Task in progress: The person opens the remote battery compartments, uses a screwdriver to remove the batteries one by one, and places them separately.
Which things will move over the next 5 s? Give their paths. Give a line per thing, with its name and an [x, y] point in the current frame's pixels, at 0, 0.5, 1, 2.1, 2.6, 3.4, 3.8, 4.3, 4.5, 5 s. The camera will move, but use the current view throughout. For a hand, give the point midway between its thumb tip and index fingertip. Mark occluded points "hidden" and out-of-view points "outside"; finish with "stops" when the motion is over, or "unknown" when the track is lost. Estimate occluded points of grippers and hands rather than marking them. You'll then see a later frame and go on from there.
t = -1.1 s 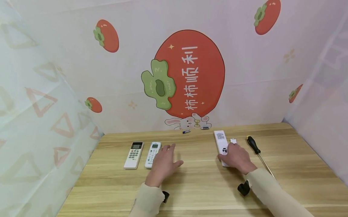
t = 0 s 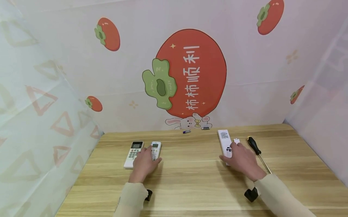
short white remote control: [154, 154] [154, 154] [157, 153] [194, 161] [201, 162] [195, 164] [196, 162] [197, 161] stops
left hand: [153, 152] [151, 154] [155, 156] [190, 163] [197, 163] [178, 157] stops
right hand: [225, 154] [222, 161] [220, 163] [215, 167] [211, 166] [199, 164] [200, 165] [202, 163] [203, 163] [205, 162]

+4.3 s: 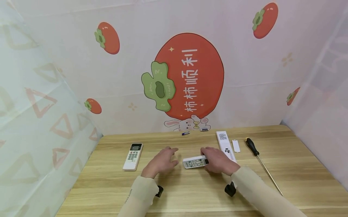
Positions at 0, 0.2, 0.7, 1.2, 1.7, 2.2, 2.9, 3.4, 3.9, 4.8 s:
short white remote control: [196, 162] [196, 161] [198, 162] [198, 162] [198, 162] [200, 161] [201, 159] [197, 152] [202, 153] [201, 153]
white battery cover of the short remote: hidden hidden [194, 163] [194, 163] [194, 162] [196, 162] [198, 160] [195, 154] [200, 154] [199, 157]
left hand: [175, 157] [176, 157] [176, 158] [176, 158] [178, 159] [188, 161] [192, 164] [191, 158] [197, 159] [174, 153]
right hand: [201, 164] [201, 164] [204, 163] [204, 163] [205, 160] [211, 160] [211, 162] [211, 164] [211, 164] [198, 157]

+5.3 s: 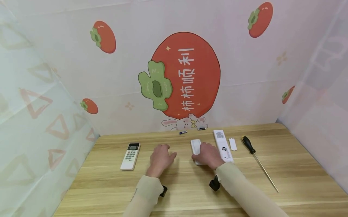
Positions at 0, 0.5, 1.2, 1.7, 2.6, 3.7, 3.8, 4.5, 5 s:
short white remote control: [197, 152] [204, 151] stops
white battery cover of the short remote: [197, 154] [203, 154] stops
left hand: [170, 152] [175, 152] [181, 153] [188, 154] [203, 156] [203, 156] unknown
right hand: [196, 155] [201, 155] [202, 156] [205, 156] [206, 156] [205, 159] [205, 159] stops

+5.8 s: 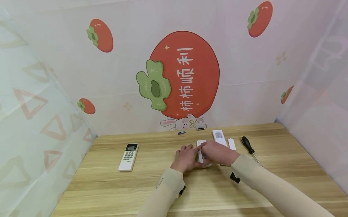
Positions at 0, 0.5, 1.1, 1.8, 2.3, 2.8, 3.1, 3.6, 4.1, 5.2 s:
white battery cover of the short remote: [201, 157] [207, 156] [209, 146] [214, 150] [214, 155] [214, 159] stops
right hand: [202, 163] [203, 156] [210, 144] [212, 146] [213, 148] [213, 148] [217, 148] [230, 142] [242, 138] [244, 142]

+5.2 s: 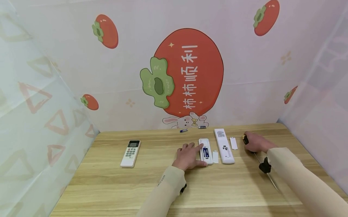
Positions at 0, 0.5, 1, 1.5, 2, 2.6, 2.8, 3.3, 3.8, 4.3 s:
black and yellow screwdriver: [254, 153] [257, 149] [256, 140] [253, 133] [250, 124] [245, 124] [245, 124] [243, 126] stops
right hand: [246, 141] [243, 135] [239, 125] [242, 113] [248, 108] [244, 112] [241, 113] [237, 116] [241, 114] [238, 117]

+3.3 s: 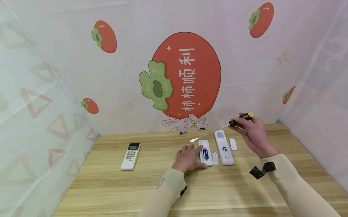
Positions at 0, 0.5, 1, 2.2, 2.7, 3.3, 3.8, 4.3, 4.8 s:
black and yellow screwdriver: [227, 125] [231, 124] [230, 126] [226, 136] [224, 137] [218, 137] [216, 137] [213, 138] [212, 138]
right hand: [235, 117] [239, 115] [236, 118] [228, 125] [226, 127] [216, 133] [214, 133] [211, 134] [209, 134]

